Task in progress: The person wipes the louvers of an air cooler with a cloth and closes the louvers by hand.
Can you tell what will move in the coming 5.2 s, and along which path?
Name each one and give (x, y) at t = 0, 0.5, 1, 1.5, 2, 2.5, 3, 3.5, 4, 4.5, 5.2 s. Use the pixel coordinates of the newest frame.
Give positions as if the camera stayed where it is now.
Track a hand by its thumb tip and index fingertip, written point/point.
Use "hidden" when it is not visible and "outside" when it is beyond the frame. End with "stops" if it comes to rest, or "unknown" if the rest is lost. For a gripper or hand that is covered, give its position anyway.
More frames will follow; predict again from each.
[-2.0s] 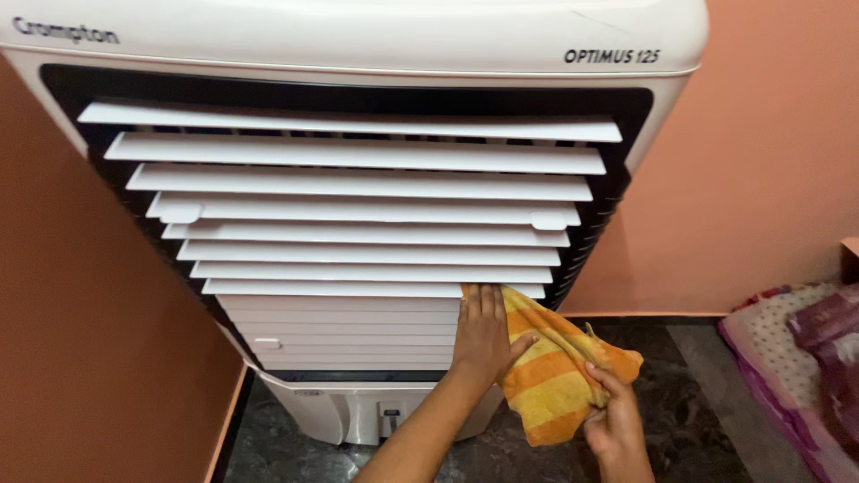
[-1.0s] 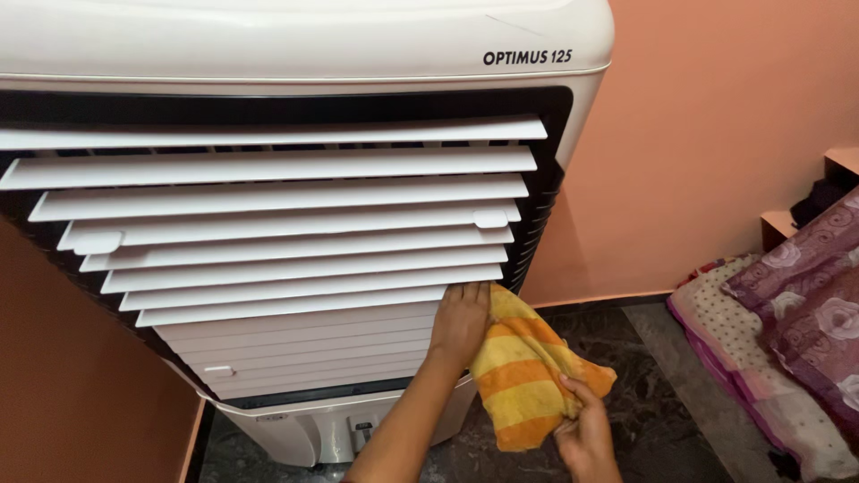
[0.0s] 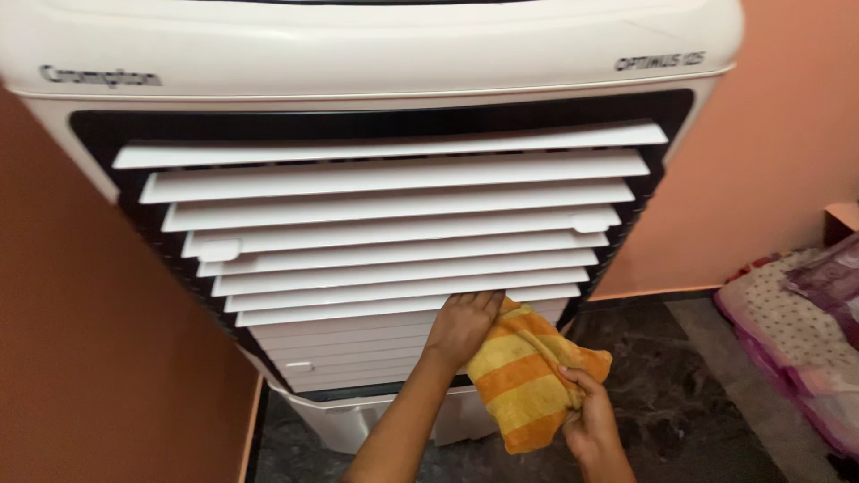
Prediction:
yellow and orange striped cloth: (529, 376) (451, 382) (378, 387) (317, 390) (308, 418) (325, 414) (273, 393) (323, 373) (362, 383) (442, 385) (151, 305)
left hand: (482, 315)/(498, 290) (404, 326)/(418, 300) (329, 335)/(340, 306) (265, 337)/(276, 307) (249, 363)/(225, 342) (258, 352)/(285, 351) (259, 322)/(293, 334) (257, 319)/(209, 283) (271, 324)/(204, 289) (271, 326)/(210, 295) (196, 229)/(102, 158)
right hand: (567, 367)/(560, 361) (486, 365)/(480, 361) (416, 366)/(411, 364) (356, 370)/(355, 370) (349, 406)/(354, 392) (379, 420)/(390, 400) (270, 408)/(257, 370) (318, 362)/(281, 336) (370, 364)/(344, 335) (447, 373)/(467, 334) (176, 241)/(106, 168)

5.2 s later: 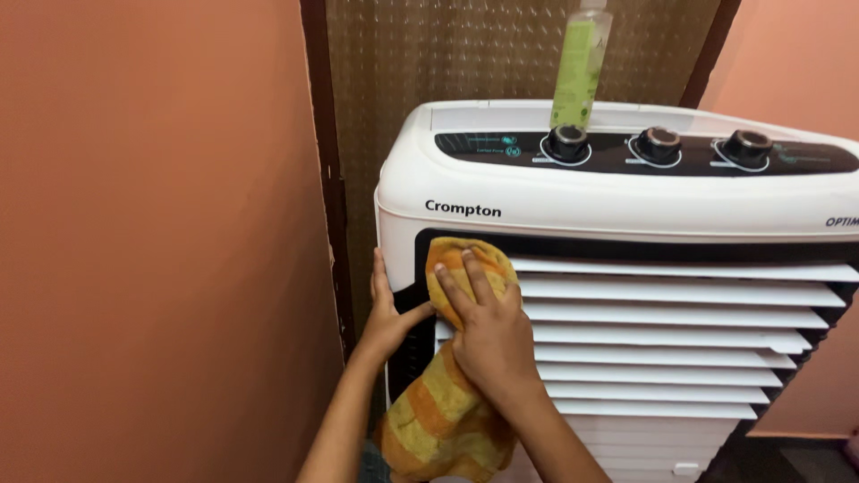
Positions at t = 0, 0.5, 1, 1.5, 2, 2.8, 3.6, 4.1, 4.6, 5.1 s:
yellow and orange striped cloth: (450, 369) (542, 374) (461, 385) (635, 408) (563, 435) (578, 456) (542, 445) (521, 430) (515, 418) (487, 403)
white upper louver set: (624, 338) (624, 338) (624, 338) (624, 338) (620, 327) (611, 337) (617, 332) (608, 329) (610, 326) (600, 329)
left hand: (435, 307)/(372, 246) (437, 295)/(367, 247) (434, 296)/(368, 248) (435, 341)/(437, 343) (468, 321)/(471, 327) (463, 334)/(454, 349) (482, 388)/(472, 343) (495, 387)/(470, 336) (470, 392)/(469, 344) (431, 305)/(356, 260)
right hand: (463, 318)/(437, 260) (558, 334)/(531, 266) (477, 352)/(451, 305) (633, 385)/(644, 329) (563, 437)/(573, 379) (571, 481)/(578, 413) (539, 460)/(545, 394) (518, 445)/(524, 379) (509, 425)/(517, 362) (493, 401)/(488, 327)

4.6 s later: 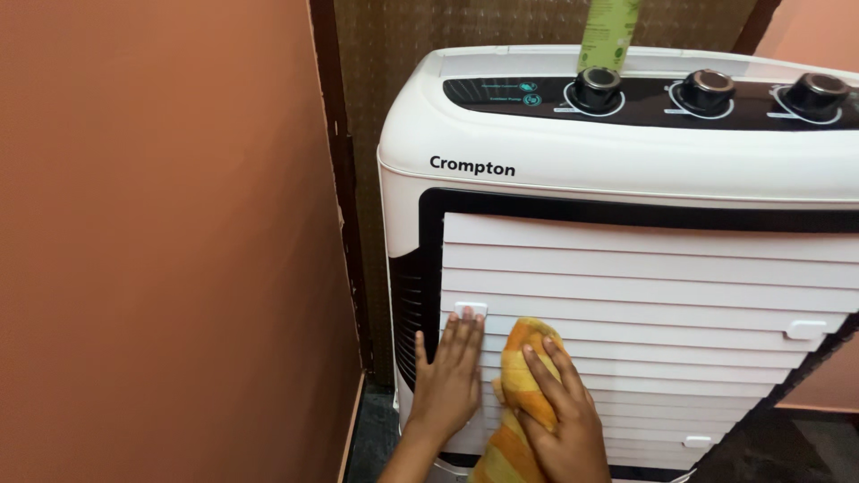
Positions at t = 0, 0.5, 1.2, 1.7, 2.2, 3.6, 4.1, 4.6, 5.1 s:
yellow and orange striped cloth: (521, 402) (492, 383) (460, 373) (452, 373) (447, 374) (451, 373) (477, 382) (489, 385) (492, 375)
left hand: (475, 370)/(476, 321) (436, 280)/(356, 230) (461, 311)/(391, 243) stops
right hand: (514, 409)/(525, 344) (498, 381)/(496, 305) (470, 363)/(499, 304) (463, 365)/(496, 303) (456, 363)/(476, 302) (464, 365)/(463, 304) (493, 373)/(502, 314) (509, 381)/(515, 320) (507, 365)/(503, 314)

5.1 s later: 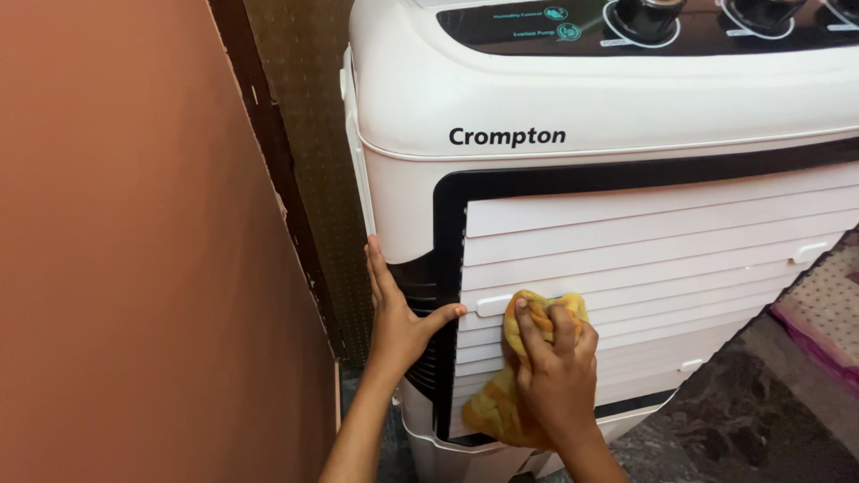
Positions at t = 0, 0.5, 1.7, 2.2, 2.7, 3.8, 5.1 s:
yellow and orange striped cloth: (517, 373) (532, 385) (494, 388) (537, 393) (503, 386) (769, 348) (776, 334)
left hand: (466, 309)/(365, 240) (468, 309)/(368, 237) (470, 310)/(371, 234) (471, 312)/(372, 234) (462, 317)/(367, 246) (661, 310)/(672, 266) (670, 305)/(677, 258)
right hand: (527, 356)/(518, 304) (544, 361)/(538, 312) (509, 368)/(491, 311) (550, 373)/(542, 314) (515, 366)/(513, 314) (777, 331)/(803, 269) (782, 321)/(783, 263)

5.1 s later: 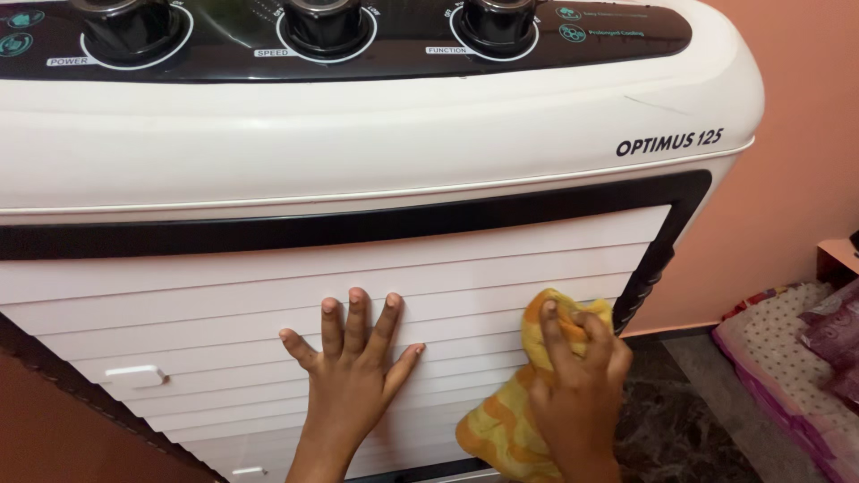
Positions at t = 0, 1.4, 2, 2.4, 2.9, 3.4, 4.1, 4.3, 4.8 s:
yellow and orange striped cloth: (532, 389) (570, 380) (578, 387) (574, 397) (573, 395) (566, 439) (490, 476) (469, 473) (416, 456)
white lower louver set: (403, 445) (403, 445) (403, 445) (403, 445) (403, 445) (403, 445) (403, 445) (390, 407) (374, 395)
left hand: (421, 348)/(393, 297) (420, 344)/(393, 290) (419, 348)/(390, 292) (418, 348)/(390, 293) (407, 350)/(379, 292) (427, 339)/(400, 282) (263, 449)/(255, 448) (259, 431)/(259, 432) (263, 413)/(262, 416)
right hand: (551, 374)/(545, 307) (580, 335)/(619, 270) (604, 364)/(620, 295) (596, 382)/(609, 318) (574, 414)/(577, 358) (570, 455)/(558, 396) (498, 479)/(490, 427) (480, 477)/(465, 428) (438, 448)/(411, 387)

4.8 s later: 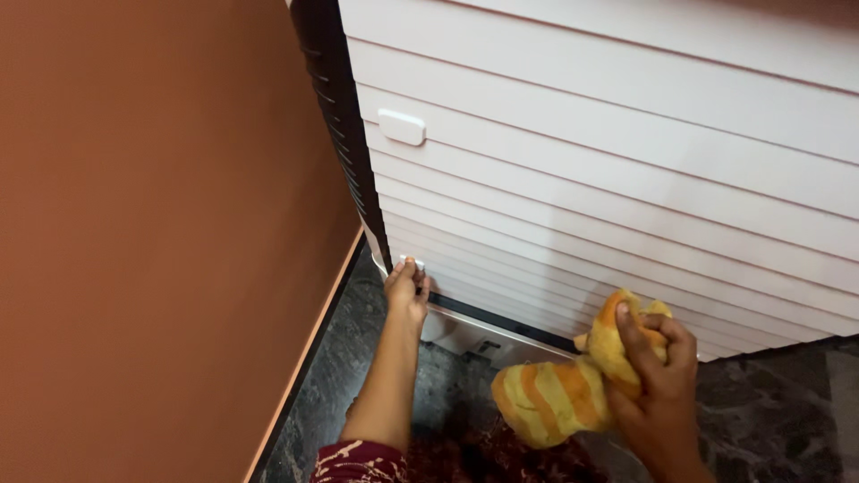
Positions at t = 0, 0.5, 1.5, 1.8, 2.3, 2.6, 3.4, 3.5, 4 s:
yellow and orange striped cloth: (591, 376) (610, 388) (539, 382) (521, 385) (505, 377) (500, 373) (488, 384) stops
white upper louver set: (617, 174) (617, 174) (617, 174) (617, 174) (628, 208) (629, 208) (624, 215) stops
white lower louver set: (537, 293) (543, 291) (549, 314) (539, 331) stops
left hand: (408, 259)/(406, 261) (411, 254)/(414, 261) (413, 279)/(415, 280) (418, 286)/(417, 296) (411, 183)/(419, 210) (416, 166)/(427, 197) (406, 145)/(400, 186) (409, 145)/(402, 188) (391, 159)/(398, 191)
right hand: (612, 378)/(619, 310) (625, 384)/(645, 325) (539, 399)/(548, 323) (519, 393)/(534, 330) (503, 379)/(517, 330) (493, 383)/(509, 326) (486, 405)/(490, 336) (481, 407)/(484, 334) (473, 405)/(484, 335)

